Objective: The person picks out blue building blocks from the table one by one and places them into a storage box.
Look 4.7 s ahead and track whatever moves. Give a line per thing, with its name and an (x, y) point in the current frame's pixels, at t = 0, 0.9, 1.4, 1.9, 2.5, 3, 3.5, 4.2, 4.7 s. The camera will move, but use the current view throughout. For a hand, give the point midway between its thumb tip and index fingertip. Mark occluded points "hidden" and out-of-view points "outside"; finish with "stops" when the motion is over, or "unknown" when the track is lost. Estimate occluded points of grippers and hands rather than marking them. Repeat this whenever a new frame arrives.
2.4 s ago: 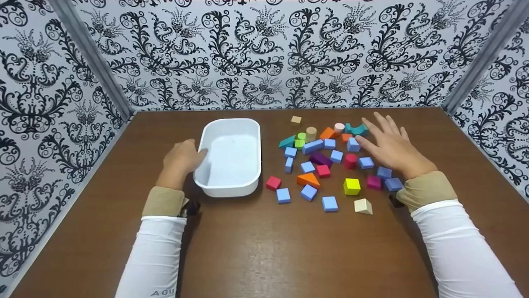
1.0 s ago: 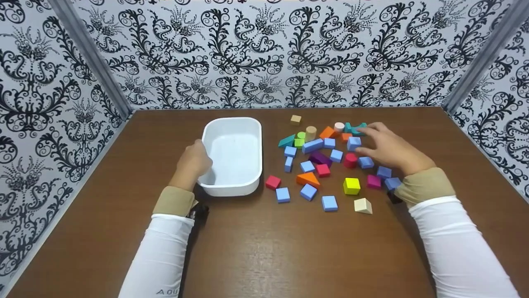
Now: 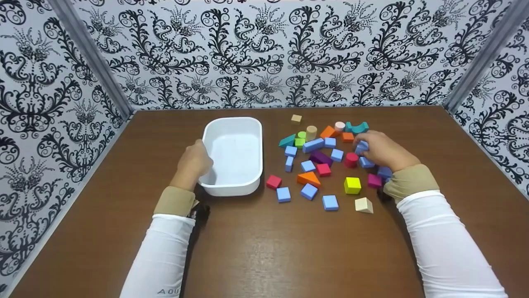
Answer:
light blue cube: (362, 147) (360, 118) (306, 118) (250, 134) (231, 157) (229, 167) (230, 169) stops
right hand: (359, 152) (356, 121) (301, 123) (246, 137) (227, 160) (227, 171) stops

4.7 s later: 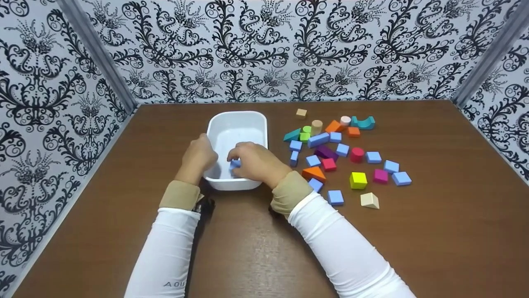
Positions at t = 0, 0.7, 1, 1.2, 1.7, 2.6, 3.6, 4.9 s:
flat blue square block: (296, 146) (296, 146) (296, 146) (296, 146) (296, 146) hidden (289, 143) (252, 148)
right hand: (233, 168) (229, 156) (242, 134) (259, 121) (293, 130) (296, 143) (293, 145) (251, 150)

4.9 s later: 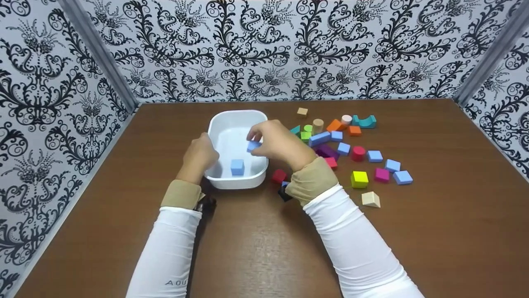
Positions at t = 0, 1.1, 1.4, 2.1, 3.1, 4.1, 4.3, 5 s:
flat blue square block: (253, 147) (242, 170) (241, 170) (251, 173) stops
right hand: (252, 149) (243, 172) (243, 172) (245, 155) (285, 165) (293, 166) (294, 166) (288, 162)

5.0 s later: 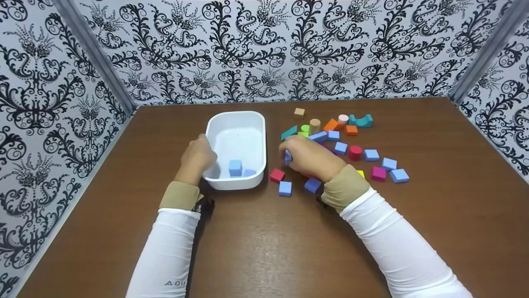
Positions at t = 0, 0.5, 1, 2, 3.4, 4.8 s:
flat blue square block: (288, 156) (279, 150) (252, 152) (247, 165) (243, 169) (243, 170)
right hand: (286, 162) (279, 155) (251, 157) (244, 170) (244, 169) (281, 167)

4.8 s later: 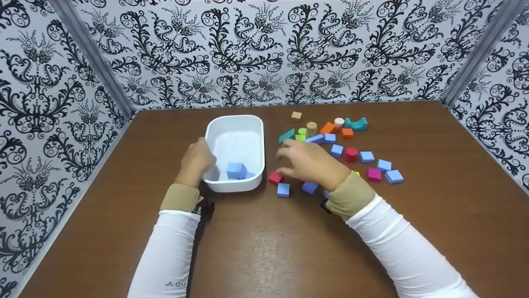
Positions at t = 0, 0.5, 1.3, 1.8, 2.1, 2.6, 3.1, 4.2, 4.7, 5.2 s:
flat blue square block: (283, 190) (283, 190) (283, 190) (278, 192) (281, 194) (291, 171) (286, 164) (245, 163) stops
right hand: (279, 169) (287, 185) (291, 192) (275, 197) (278, 199) (289, 175) (284, 168) (240, 169) stops

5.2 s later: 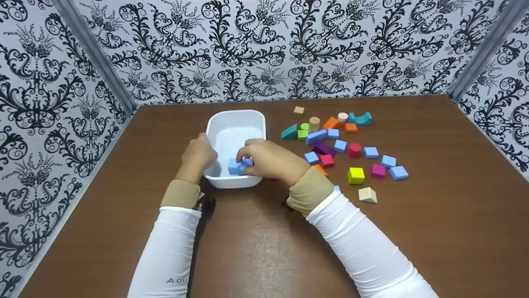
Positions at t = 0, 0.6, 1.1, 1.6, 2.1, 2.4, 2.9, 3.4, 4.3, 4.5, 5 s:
flat blue square block: (314, 184) (314, 184) (314, 184) (314, 184) (314, 184) (314, 184) (314, 184) (312, 184) (298, 177) (297, 174) (288, 156)
right hand: (242, 169) (242, 169) (243, 171) (255, 155) (288, 172) (296, 174) (304, 182) (310, 190) (297, 183) (297, 177) (286, 163)

